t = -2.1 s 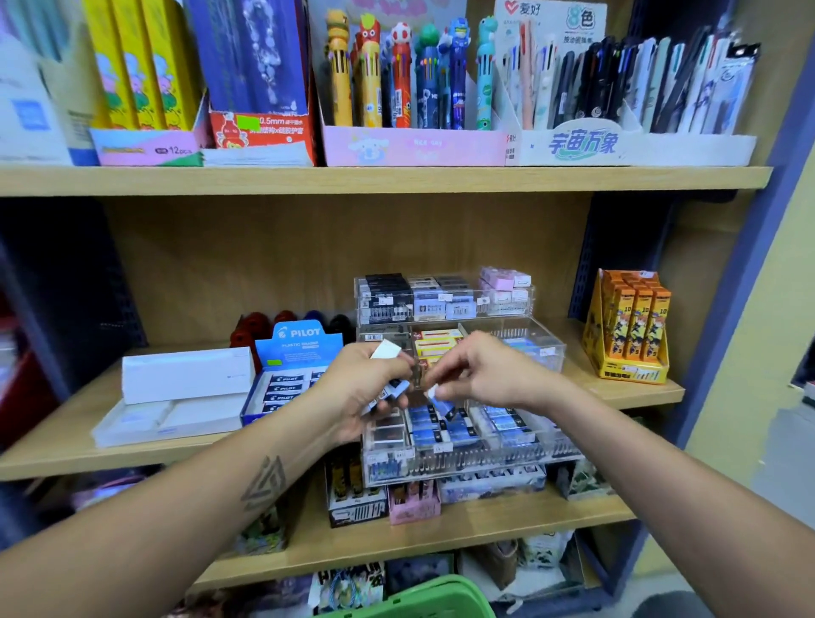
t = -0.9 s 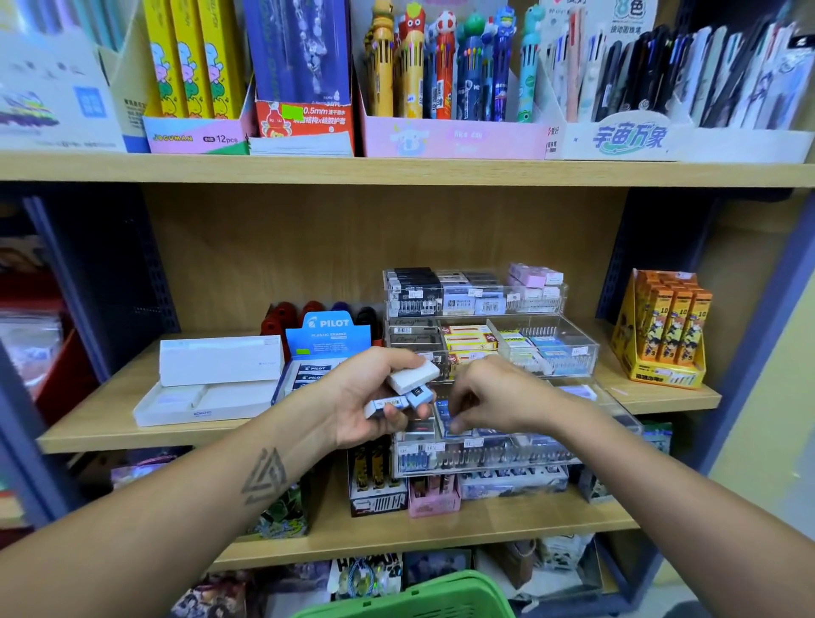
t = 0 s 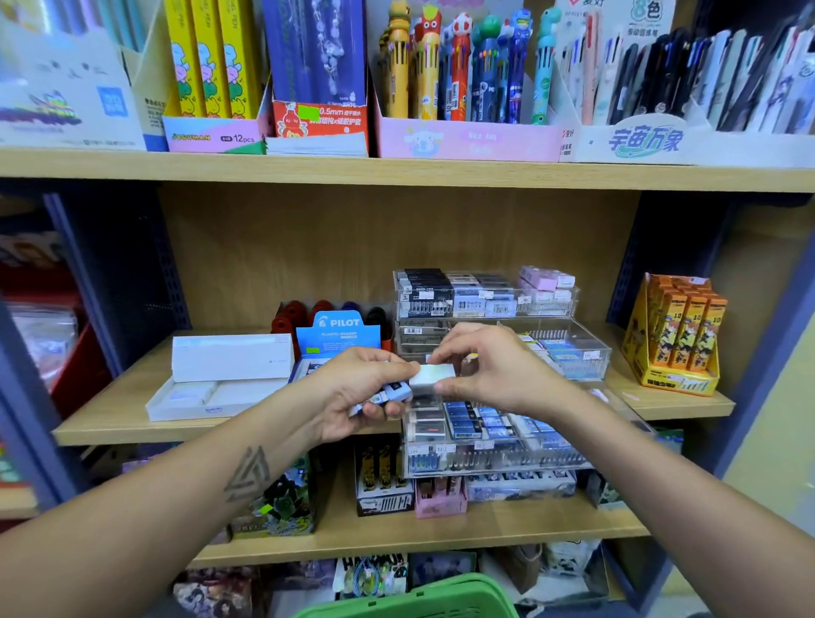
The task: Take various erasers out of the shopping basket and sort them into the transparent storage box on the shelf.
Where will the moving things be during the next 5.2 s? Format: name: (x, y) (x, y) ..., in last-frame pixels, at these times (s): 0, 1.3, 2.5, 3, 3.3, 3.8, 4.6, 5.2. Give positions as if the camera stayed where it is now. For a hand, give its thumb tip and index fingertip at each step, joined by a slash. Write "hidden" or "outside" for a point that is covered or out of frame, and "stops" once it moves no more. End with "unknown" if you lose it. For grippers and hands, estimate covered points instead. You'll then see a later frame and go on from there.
small bunch of erasers: (385, 395) (156, 362) (199, 360) (265, 355) (307, 342) (404, 277) (438, 266) (438, 258)
pale blue eraser: hidden hidden (221, 366) (303, 357) (356, 346) (468, 287) (461, 275) (462, 275)
left hand: (415, 372)/(412, 377) (166, 364)/(172, 365) (229, 351)/(225, 365) (286, 370)/(293, 355) (332, 349)/(332, 344) (421, 283)/(423, 277) (440, 269)/(436, 260) (453, 274)/(447, 263)
right hand: (427, 389)/(425, 366) (231, 383)/(238, 374) (232, 377)/(210, 353) (315, 371)/(307, 348) (367, 355)/(359, 342) (481, 292)/(481, 281) (471, 270)/(469, 269) (450, 266)/(445, 251)

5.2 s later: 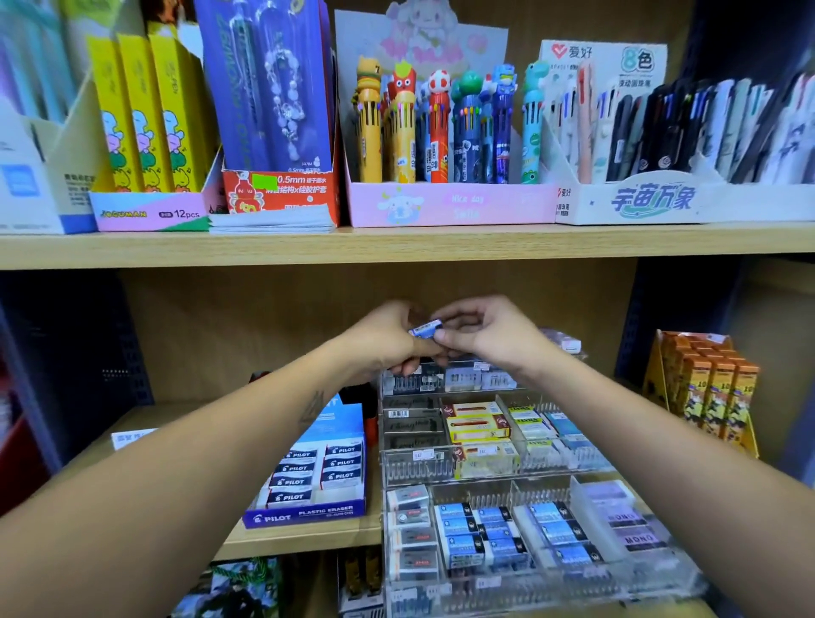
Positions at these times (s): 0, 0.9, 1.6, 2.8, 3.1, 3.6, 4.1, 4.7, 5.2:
small bunch of erasers: (424, 330) (439, 501) (438, 491) hidden hidden hidden hidden hidden hidden
blue sleeved eraser: (427, 329) (491, 559) (461, 547) hidden hidden hidden hidden hidden hidden
left hand: (442, 349)/(436, 335) (430, 524)/(458, 483) (449, 505)/(453, 488) (489, 545)/(461, 571) (483, 541)/(449, 553) outside outside outside outside
right hand: (438, 340)/(432, 323) (508, 563)/(497, 546) (485, 558)/(467, 563) (523, 565)/(512, 551) (511, 547)/(500, 550) outside outside outside outside

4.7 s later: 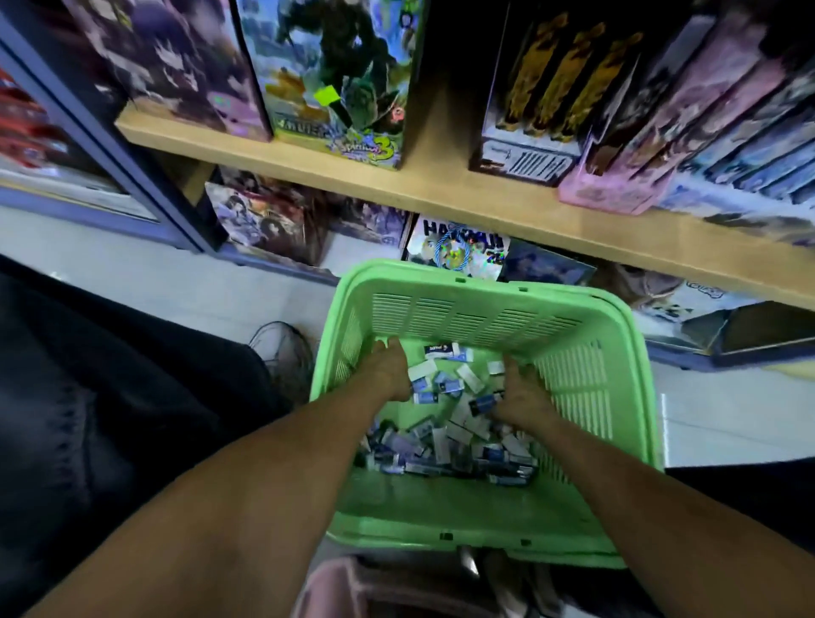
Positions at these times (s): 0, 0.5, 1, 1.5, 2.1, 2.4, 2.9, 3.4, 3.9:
handful of assorted erasers: (443, 380) (457, 394) (451, 399) (447, 397) (439, 389) (432, 376) (425, 372) (439, 373) (532, 288)
blue and black sleeved eraser: hidden hidden hidden hidden hidden hidden (458, 394) (487, 363) (653, 238)
white wrapped eraser: hidden hidden hidden hidden hidden hidden (420, 433) (414, 415) (482, 361)
left hand: (406, 395)/(387, 339) (425, 424)/(432, 369) (426, 431)/(416, 383) (423, 407)/(416, 396) (445, 402)/(415, 382) (452, 378)/(422, 378) (438, 384)/(430, 378) (466, 366)/(455, 367) (595, 302)/(564, 289)
right hand: (478, 409)/(511, 355) (472, 430)/(471, 369) (456, 436)/(479, 383) (471, 432)/(480, 391) (437, 423)/(445, 407) (436, 422)/(435, 409) (459, 381)/(459, 371) (486, 351)/(494, 345) (632, 243)/(661, 234)

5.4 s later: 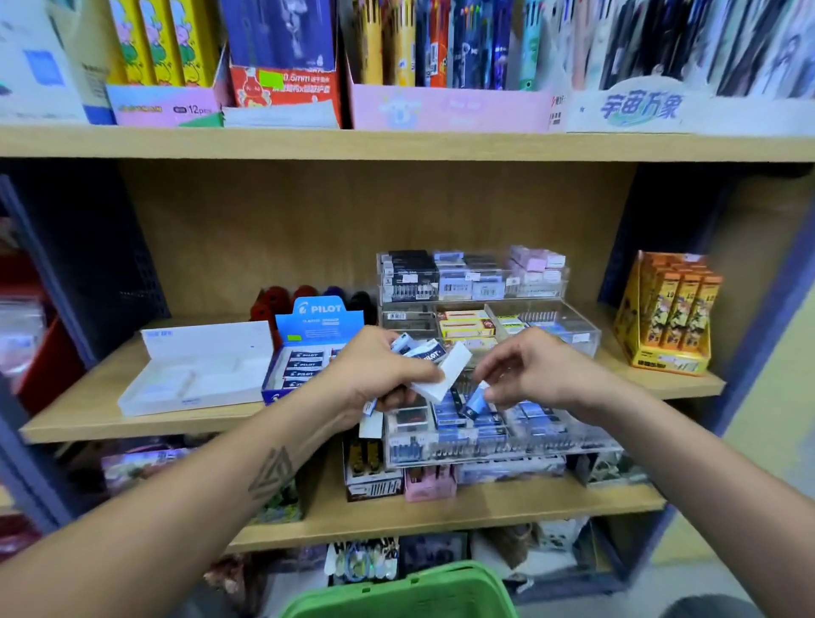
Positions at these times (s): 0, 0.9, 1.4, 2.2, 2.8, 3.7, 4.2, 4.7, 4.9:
blue and black sleeved eraser: (478, 401) (453, 420) (452, 424) (450, 430) (467, 426) (474, 432) (473, 432) hidden hidden
white eraser: (451, 366) (436, 363) stops
right hand: (491, 400)/(480, 386) (463, 429)/(452, 423) (481, 437)/(463, 428) (479, 429)/(458, 411) (478, 430)/(466, 415) (481, 441)/(472, 425) (486, 431)/(473, 426) (474, 428)/(463, 404) (470, 432)/(463, 402)

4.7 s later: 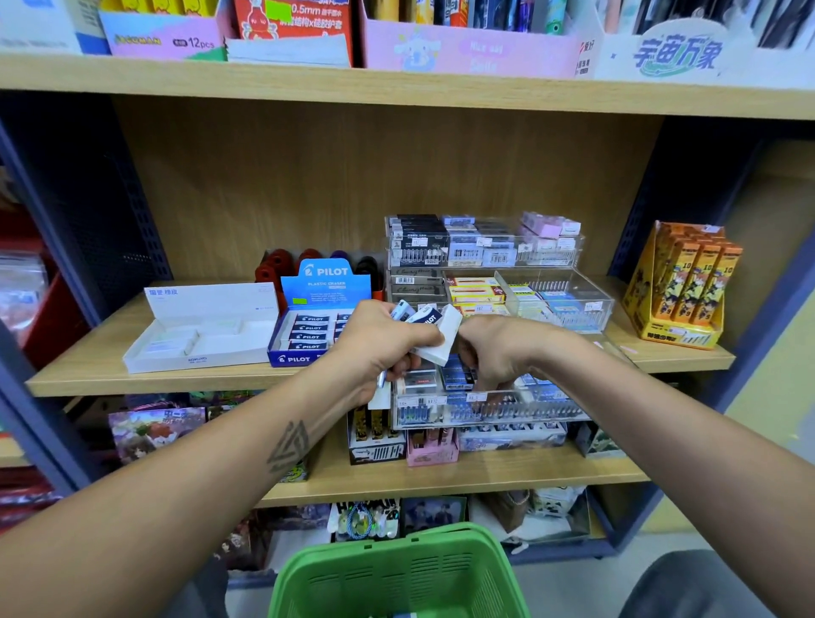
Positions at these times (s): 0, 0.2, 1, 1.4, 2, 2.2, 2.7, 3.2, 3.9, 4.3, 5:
handful of assorted erasers: (420, 320) (420, 320) (369, 306) (206, 290) (136, 307) (148, 318) (134, 308) (139, 302) (156, 300) (162, 301) (182, 293)
white eraser: (446, 327) (445, 328) (446, 319) (300, 297) (258, 314) (245, 320) (212, 333) hidden hidden hidden hidden
white wrapped eraser: (379, 395) (379, 396) (343, 375) (194, 361) (120, 373) (121, 380) (128, 367) (158, 350) (215, 335) hidden hidden
navy Pilot eraser: hidden hidden hidden hidden hidden hidden hidden hidden (177, 304) (185, 307) (221, 297)
left hand: (439, 337)/(428, 334) (438, 338)/(429, 334) (392, 314)/(380, 314) (231, 298)/(220, 297) (149, 325)/(138, 318) (158, 334)/(145, 324) (162, 313)/(153, 312) (165, 289)/(155, 290) (161, 316)/(160, 317) (173, 318)/(164, 318) (220, 300)/(215, 312)
right hand: (482, 392)/(471, 367) (477, 396)/(472, 366) (431, 334)/(433, 313) (303, 307)/(302, 296) (234, 334)/(225, 330) (230, 331)/(220, 332) (216, 341)/(219, 324) (177, 332)/(168, 312) (230, 327)/(225, 326) (217, 345)/(219, 338) (226, 311)/(211, 285)

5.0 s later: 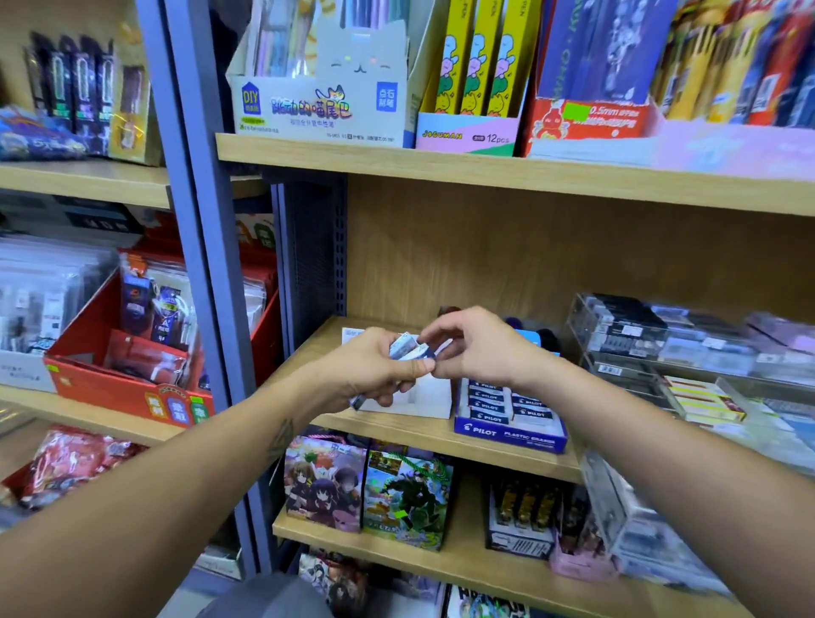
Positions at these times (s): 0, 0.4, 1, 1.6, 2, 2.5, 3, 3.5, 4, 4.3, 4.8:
handful of assorted erasers: (405, 349) (489, 375) (501, 392) (522, 369) (550, 380) hidden hidden hidden hidden hidden hidden
navy Pilot eraser: (418, 352) (539, 377) (530, 411) (532, 403) (532, 403) (532, 403) (532, 403) (532, 403) (532, 403) hidden hidden
pale blue eraser: hidden (510, 355) (506, 393) (533, 369) (663, 354) (744, 305) (733, 317) (683, 316) (705, 319) (723, 321) (759, 326)
blue and white eraser: (358, 401) (456, 413) hidden hidden (550, 380) hidden hidden hidden (715, 322) (724, 391) (789, 442)
left hand: (439, 363)/(428, 372) (534, 373)/(525, 400) (490, 400)/(492, 409) (528, 383)/(533, 363) (639, 356)/(639, 369) (663, 300)/(678, 292) (645, 317)/(671, 319) (652, 319)/(672, 303) (686, 291)/(718, 275) (704, 326)/(740, 317) (776, 433)/(774, 437)
right hand: (438, 373)/(426, 345) (567, 392)/(561, 369) (565, 392)/(561, 397) (554, 387)/(540, 365) (675, 371)/(671, 349) (755, 311)/(760, 301) (750, 317)/(747, 311) (692, 313)/(692, 312) (739, 338)/(723, 317) (769, 419)/(758, 367) (806, 477)/(793, 440)

